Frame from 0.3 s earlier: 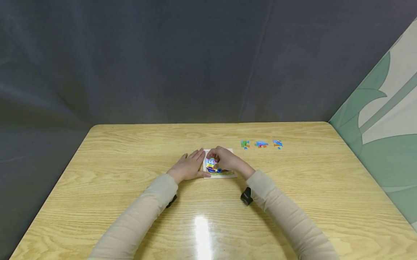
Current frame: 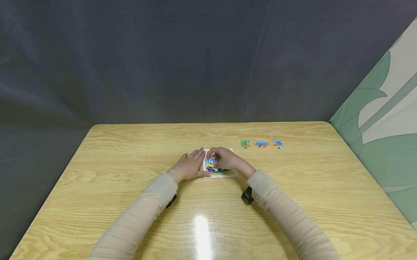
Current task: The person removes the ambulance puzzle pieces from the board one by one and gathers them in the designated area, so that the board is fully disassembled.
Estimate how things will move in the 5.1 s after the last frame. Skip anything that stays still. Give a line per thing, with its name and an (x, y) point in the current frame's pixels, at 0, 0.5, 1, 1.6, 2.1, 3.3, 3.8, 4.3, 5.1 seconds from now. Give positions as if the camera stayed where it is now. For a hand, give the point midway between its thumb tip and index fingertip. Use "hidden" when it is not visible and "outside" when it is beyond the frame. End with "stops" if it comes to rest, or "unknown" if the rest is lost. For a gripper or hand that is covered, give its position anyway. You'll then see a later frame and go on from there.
puzzle piece with ambulance eyes: (210, 162) (211, 162) (211, 162) (211, 161) (211, 160) (242, 152) (248, 153) stops
right hand: (216, 163) (218, 161) (217, 161) (216, 161) (218, 157) (250, 149) (256, 151) stops

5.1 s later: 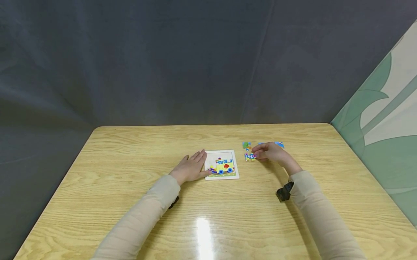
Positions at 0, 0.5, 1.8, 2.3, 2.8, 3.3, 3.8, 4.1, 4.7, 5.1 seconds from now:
yellow puzzle piece with blue window and red tab: (220, 162) (220, 162) (220, 162) (220, 163) (220, 162) (220, 161) (219, 162) (221, 160) (232, 153) (246, 150)
right hand: (259, 154) (252, 150) (225, 164) (225, 165) (224, 163) (223, 161) (224, 160) (227, 157) (241, 148) (254, 146)

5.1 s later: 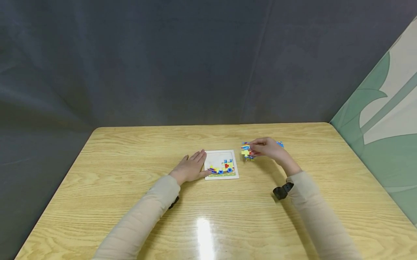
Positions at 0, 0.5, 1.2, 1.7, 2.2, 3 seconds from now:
yellow puzzle piece with blue window and red tab: (246, 150) (258, 151) (265, 155) stops
right hand: (254, 146) (267, 147) (274, 152) stops

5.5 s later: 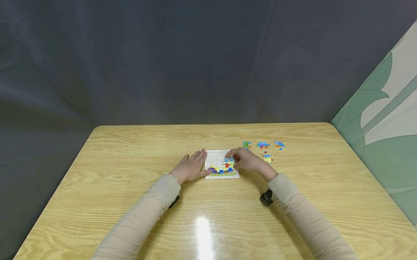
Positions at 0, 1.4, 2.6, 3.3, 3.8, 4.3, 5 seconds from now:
puzzle piece with windows and red cross: (229, 161) (227, 160) (262, 148) (281, 152) (284, 156) stops
right hand: (234, 163) (236, 158) (271, 145) (290, 150) (293, 154) stops

